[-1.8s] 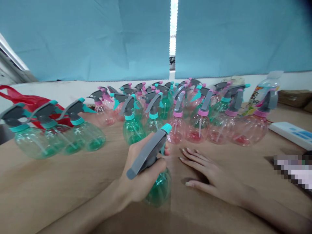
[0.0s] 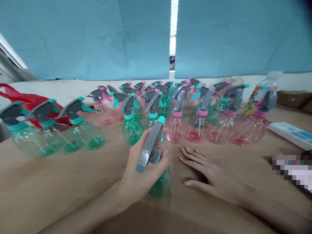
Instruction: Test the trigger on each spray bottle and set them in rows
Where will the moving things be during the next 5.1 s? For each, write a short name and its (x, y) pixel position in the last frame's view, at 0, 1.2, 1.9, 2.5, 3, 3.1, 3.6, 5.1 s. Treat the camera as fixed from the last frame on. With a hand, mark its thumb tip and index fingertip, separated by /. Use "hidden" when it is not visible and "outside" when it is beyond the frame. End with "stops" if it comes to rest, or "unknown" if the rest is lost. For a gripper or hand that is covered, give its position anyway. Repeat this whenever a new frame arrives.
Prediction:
green spray bottle with grey trigger head: (156, 164) (155, 164) (130, 167) (102, 141) (108, 131) (108, 130) (107, 128) (110, 124)
green spray bottle with grey trigger head: (131, 124) (131, 124) (131, 124) (131, 124) (130, 126) (130, 126) (130, 129) (174, 186)
left hand: (165, 150)/(166, 129) (168, 149)/(162, 128) (134, 164)/(128, 152) (107, 136)/(104, 129) (112, 125)/(107, 117) (112, 124)/(108, 118) (111, 124)/(106, 117) (189, 157)/(185, 143)
right hand: (189, 184)/(180, 158) (188, 186)/(180, 159) (134, 197)/(139, 155) (130, 135)/(139, 122) (125, 130)/(135, 123) (125, 130)/(134, 124) (122, 134)/(133, 121) (187, 210)/(181, 169)

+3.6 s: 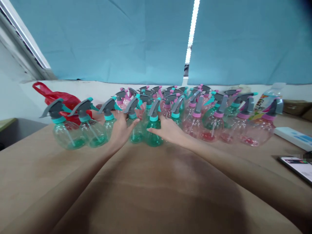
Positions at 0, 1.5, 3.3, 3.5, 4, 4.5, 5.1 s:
green spray bottle with grey trigger head: (154, 125) (214, 165) (218, 156) stops
left hand: (138, 120)/(132, 114) (222, 144)/(216, 134) (220, 144)/(220, 140) (219, 142)/(218, 141) (220, 144)/(221, 139) (221, 144)/(221, 140) (222, 144)/(224, 132)
right hand: (149, 129)/(156, 119) (219, 188)/(205, 159) (218, 173)/(206, 151) stops

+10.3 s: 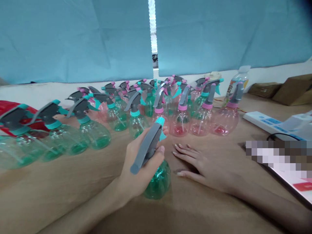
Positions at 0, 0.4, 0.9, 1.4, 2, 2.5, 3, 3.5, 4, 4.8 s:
green spray bottle with grey trigger head: (154, 164) (154, 164) (153, 166) (153, 165) (152, 165) (152, 165) (152, 165) (151, 166) (152, 163) (148, 169)
left hand: (161, 146)/(161, 146) (161, 146)/(161, 146) (160, 151)/(167, 144) (160, 150)/(165, 144) (163, 155)/(173, 132) (162, 155)/(173, 133) (163, 155)/(173, 133) (160, 156)/(170, 146) (160, 149)/(163, 132) (158, 148)/(159, 134)

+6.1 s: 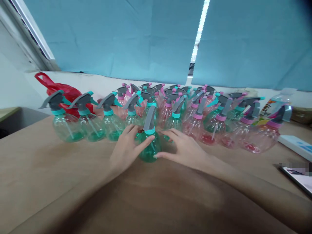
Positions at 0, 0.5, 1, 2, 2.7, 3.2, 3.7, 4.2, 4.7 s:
green spray bottle with grey trigger head: (149, 139) (152, 125) (153, 121) (154, 118) stops
green spray bottle with grey trigger head: (175, 120) (175, 120) (174, 122) (196, 147) (206, 165) (211, 157) (209, 155) (214, 153) (214, 153)
left hand: (152, 137)/(145, 133) (156, 123)/(150, 121) (156, 119)/(150, 116) (200, 143)/(185, 123) (220, 151)/(221, 135) (218, 144)/(221, 135) (213, 144)/(215, 144) (217, 142)/(219, 140) (221, 143)/(221, 137)
right hand: (157, 154)/(160, 134) (179, 127)/(184, 113) (168, 124)/(176, 119) (188, 157)/(190, 137) (210, 196)/(200, 159) (211, 179)/(200, 153) (212, 186)/(201, 152) (212, 182)/(201, 152) (213, 175)/(203, 153)

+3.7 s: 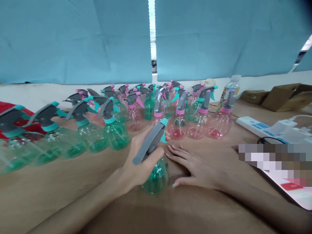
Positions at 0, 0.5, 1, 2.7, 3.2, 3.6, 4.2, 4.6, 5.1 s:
green spray bottle with grey trigger head: (154, 162) (158, 158) (160, 158) hidden (158, 157) (159, 157) (159, 157) (159, 157) hidden
left hand: (160, 147)/(161, 147) (163, 145)/(164, 142) (167, 145)/(167, 139) unknown
right hand: (176, 189)/(167, 153) (176, 184)/(167, 153) (176, 176)/(169, 154) stops

